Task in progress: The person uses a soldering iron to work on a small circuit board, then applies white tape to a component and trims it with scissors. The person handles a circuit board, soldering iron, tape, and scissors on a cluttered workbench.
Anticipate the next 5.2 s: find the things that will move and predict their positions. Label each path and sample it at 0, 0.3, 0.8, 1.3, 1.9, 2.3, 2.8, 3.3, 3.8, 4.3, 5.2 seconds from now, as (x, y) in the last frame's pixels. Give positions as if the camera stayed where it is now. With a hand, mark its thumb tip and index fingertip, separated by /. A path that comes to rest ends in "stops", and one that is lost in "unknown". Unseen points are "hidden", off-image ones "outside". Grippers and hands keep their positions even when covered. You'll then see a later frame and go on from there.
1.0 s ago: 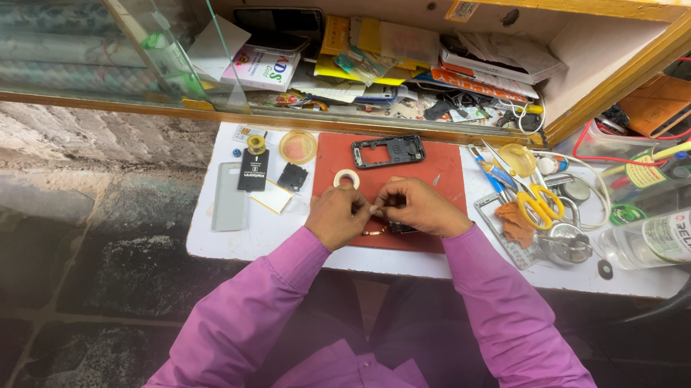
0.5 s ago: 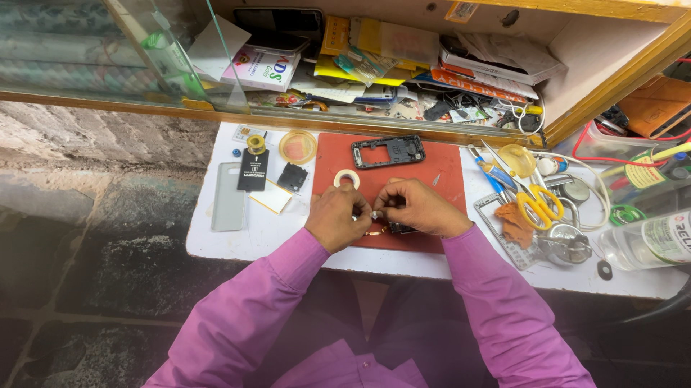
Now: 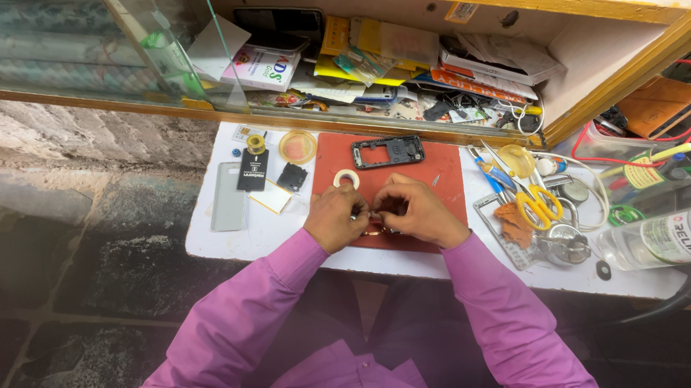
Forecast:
yellow-handled scissors: (526, 193) (526, 193) (526, 193) (526, 193) (526, 193) (526, 193) (526, 193) (526, 193) (526, 193) (523, 188) (473, 220)
small phone circuit board with wires: (397, 225) (397, 218) hidden hidden hidden hidden hidden hidden (412, 220) stops
right hand: (380, 219)/(378, 211) (382, 219)/(380, 211) (379, 219)/(383, 215) (380, 220)/(382, 215) (383, 220)/(383, 212) (383, 219)/(385, 213) (383, 221)/(383, 217) (382, 221)/(384, 218) (486, 186)/(500, 180) (527, 209)/(546, 196) (494, 240)/(486, 216)

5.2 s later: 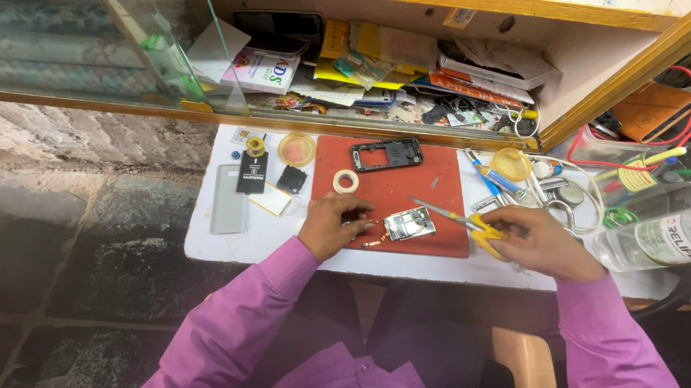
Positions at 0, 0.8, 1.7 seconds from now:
yellow-handled scissors: (470, 224) (429, 225) (424, 206)
right hand: (491, 243)/(483, 219) (462, 241)/(450, 218) (413, 234)/(406, 224)

